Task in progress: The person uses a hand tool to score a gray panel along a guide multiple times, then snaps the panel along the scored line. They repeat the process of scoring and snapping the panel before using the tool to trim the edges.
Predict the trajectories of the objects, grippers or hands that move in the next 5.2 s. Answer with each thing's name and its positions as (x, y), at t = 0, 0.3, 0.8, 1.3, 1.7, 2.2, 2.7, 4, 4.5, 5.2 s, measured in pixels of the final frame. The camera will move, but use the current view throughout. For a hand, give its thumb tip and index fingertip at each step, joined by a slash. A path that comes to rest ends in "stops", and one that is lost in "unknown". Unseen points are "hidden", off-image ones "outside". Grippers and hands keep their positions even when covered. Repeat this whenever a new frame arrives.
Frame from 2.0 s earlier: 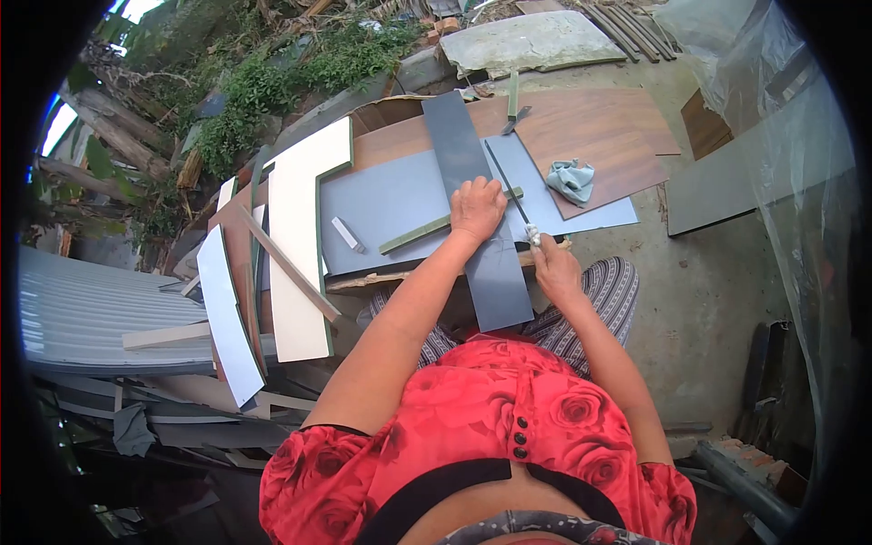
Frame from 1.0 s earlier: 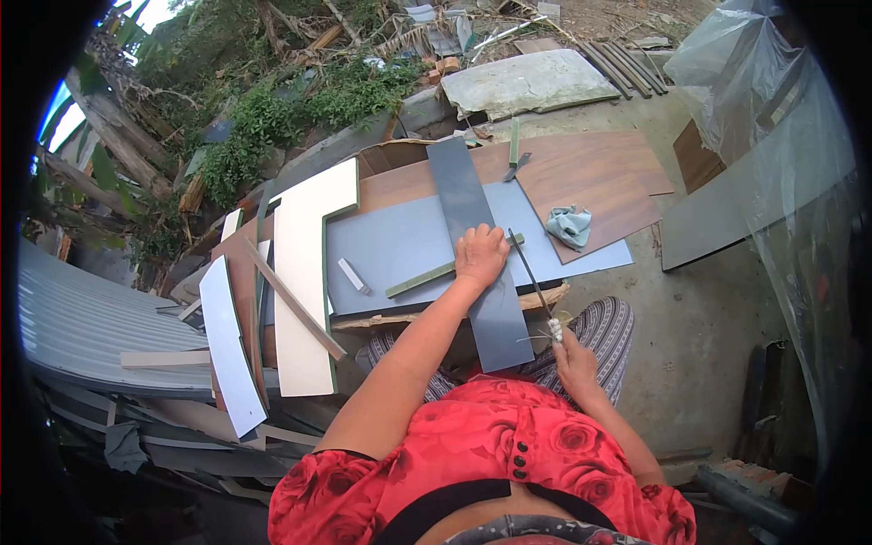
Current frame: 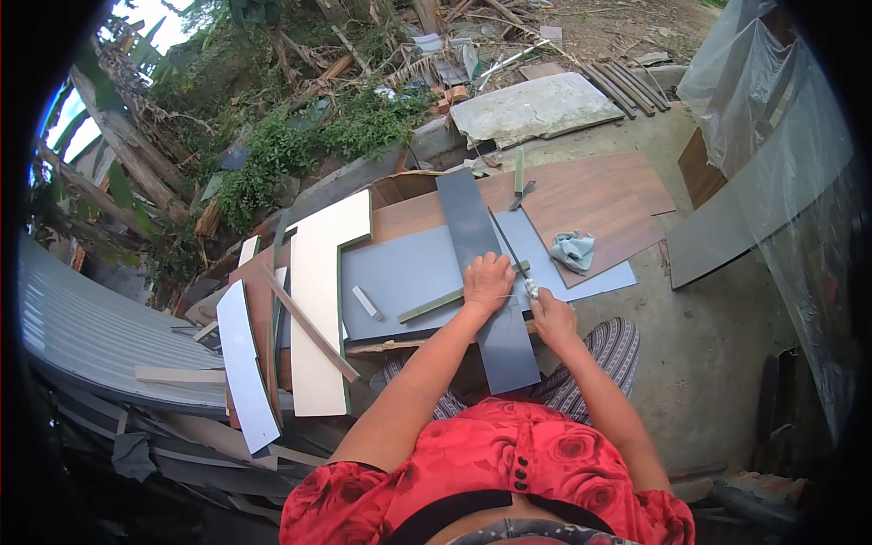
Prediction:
metal file with white wrapped handle: (516, 260) (544, 318) (524, 274) (516, 259) (543, 312) (541, 310) (520, 265) (526, 275) (538, 307) (542, 312)
right hand: (533, 301)/(541, 298) (561, 368)/(565, 365) (542, 320)/(549, 318) (534, 301)/(540, 298) (560, 358)/(563, 353) (557, 355)/(561, 352) (537, 309)/(543, 306) (543, 323)/(549, 320) (557, 354)/(565, 351) (561, 356)/(568, 358)

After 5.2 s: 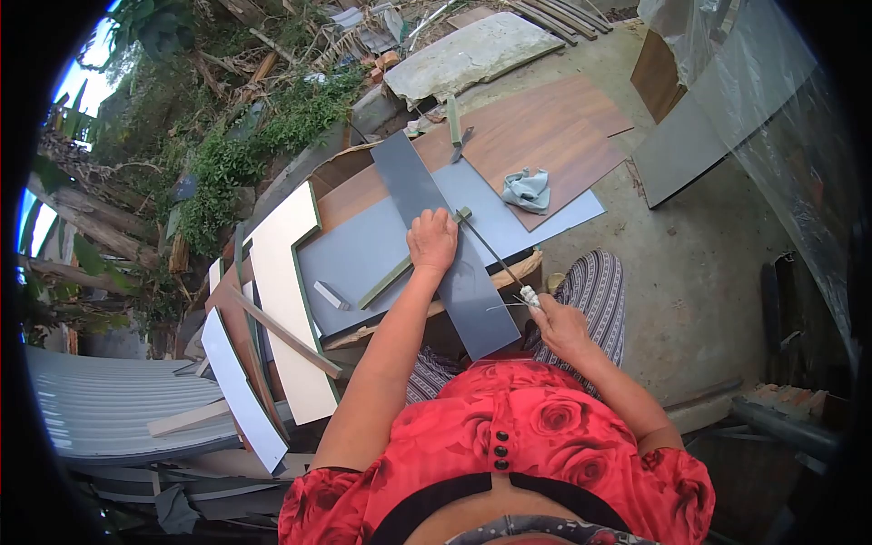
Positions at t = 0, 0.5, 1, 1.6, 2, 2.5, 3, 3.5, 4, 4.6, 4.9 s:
metal file with white wrapped handle: (503, 264) (478, 237) (497, 253) (495, 254) (495, 258) (481, 239) (475, 238) (468, 230) (482, 247) (485, 246) (443, 203)
right hand: (534, 308)/(543, 308) (506, 283)/(517, 282) (524, 297)/(535, 295) (523, 295)/(535, 293) (524, 301)/(535, 299) (505, 280)/(517, 281) (498, 279)/(512, 279) (494, 267)/(509, 267) (505, 287)/(520, 287) (510, 283)/(523, 285) (472, 241)/(487, 242)

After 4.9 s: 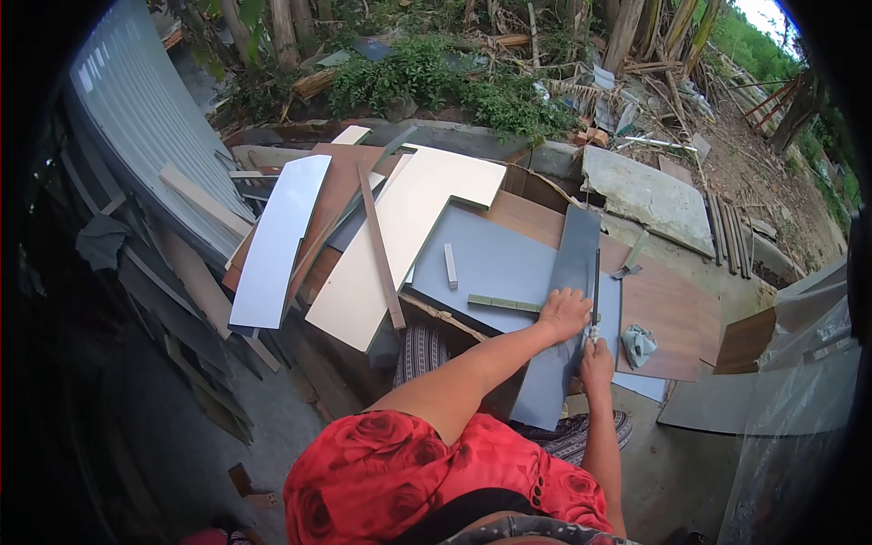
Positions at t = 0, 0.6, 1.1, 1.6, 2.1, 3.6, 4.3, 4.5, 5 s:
metal file with white wrapped handle: (597, 301) (596, 302) (596, 306) (593, 357) (592, 362) (597, 338) (599, 356) (599, 359) (603, 325)
right hand: (589, 343)/(594, 352) (588, 346)/(593, 355) (588, 348)/(594, 356) (583, 393)/(587, 400) (580, 405)/(583, 410) (589, 370)/(592, 374) (590, 393)/(593, 394) (586, 398)/(589, 399) (589, 362)/(593, 366)

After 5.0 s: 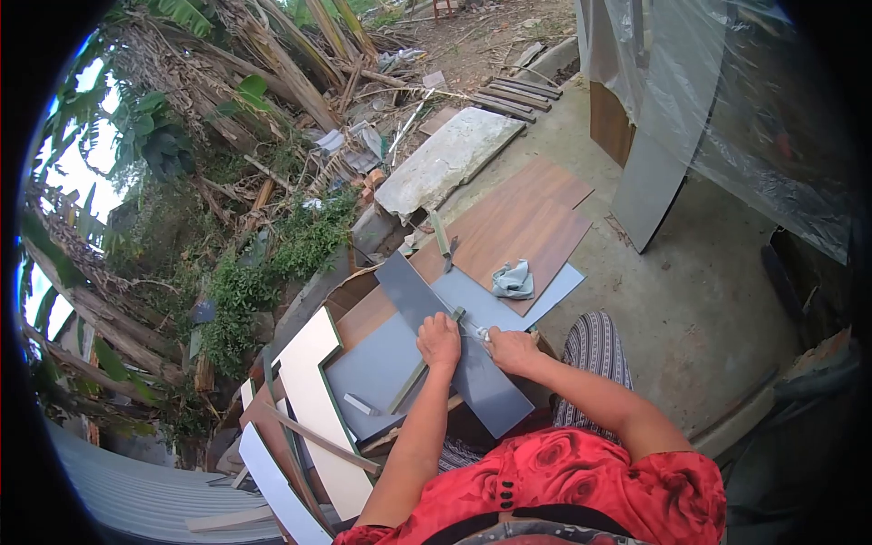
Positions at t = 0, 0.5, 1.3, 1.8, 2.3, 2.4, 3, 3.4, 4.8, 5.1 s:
metal file with white wrapped handle: (463, 316) (448, 309) (479, 333) (453, 312) (450, 309) (448, 310) (448, 307) (473, 329) (450, 308) (489, 337)
right hand: (488, 346)/(499, 340) (474, 335)/(484, 331) (505, 358)/(515, 353) (481, 338)/(489, 334) (479, 336)/(488, 332) (478, 337)/(488, 332) (475, 334)/(484, 329) (500, 354)/(510, 349) (476, 333)/(485, 329) (519, 366)/(529, 362)

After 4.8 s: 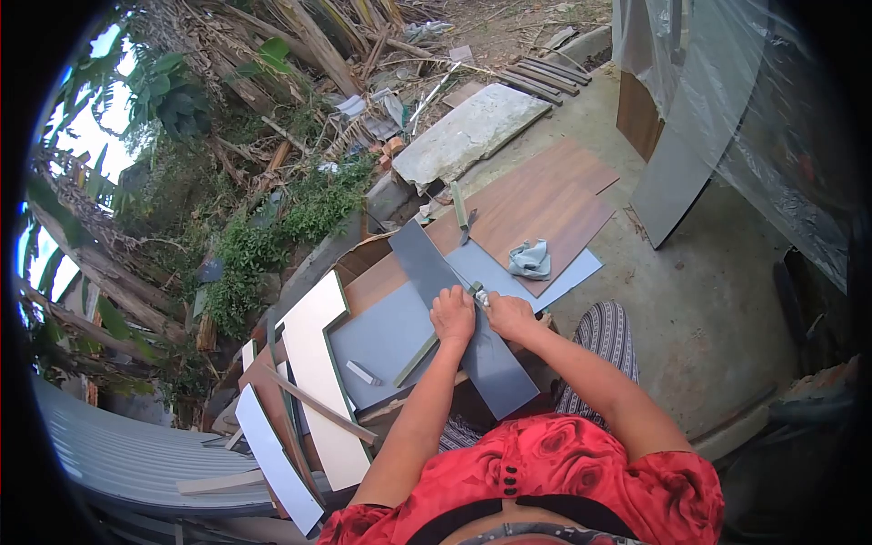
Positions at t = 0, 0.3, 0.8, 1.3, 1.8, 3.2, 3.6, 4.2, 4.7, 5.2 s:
metal file with white wrapped handle: (465, 282) (501, 315) (484, 297) (474, 287) (478, 289) (476, 290) (477, 293) (479, 294) (504, 316) (502, 316)
right hand: (489, 310)/(498, 306) (529, 348)/(539, 345) (511, 332)/(522, 328) (495, 315)/(504, 310) (499, 311)/(507, 308) (498, 319)/(507, 316) (500, 319)/(510, 317) (505, 324)/(515, 319) (530, 348)/(541, 344) (526, 347)/(537, 342)

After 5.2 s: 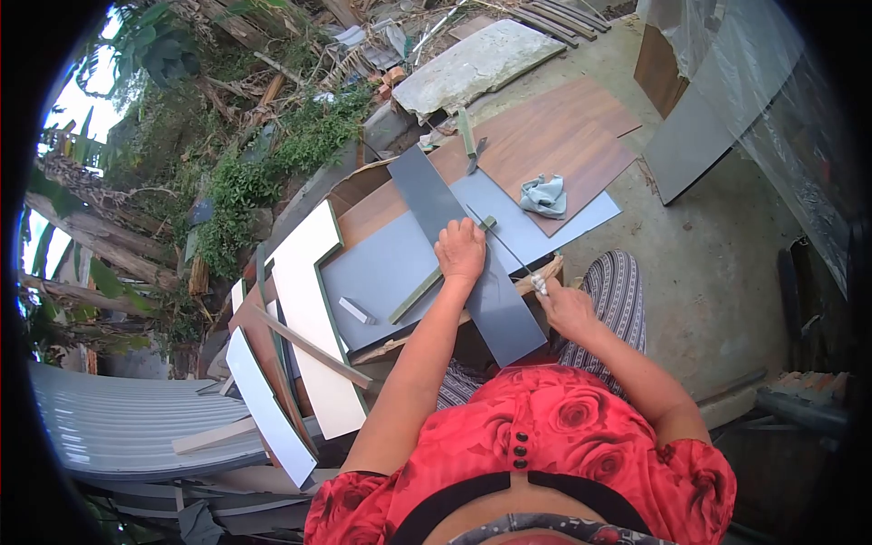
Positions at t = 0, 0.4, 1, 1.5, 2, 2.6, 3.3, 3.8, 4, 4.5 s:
metal file with white wrapped handle: (512, 255) (477, 218) (508, 248) (507, 249) (516, 259) (522, 261) (502, 238) stops
right hand: (537, 291)/(549, 286) (501, 251)/(511, 247) (539, 285)/(548, 282) (536, 287)/(544, 284) (541, 294)/(549, 290) (545, 298)/(555, 297) (525, 274)/(538, 274) stops

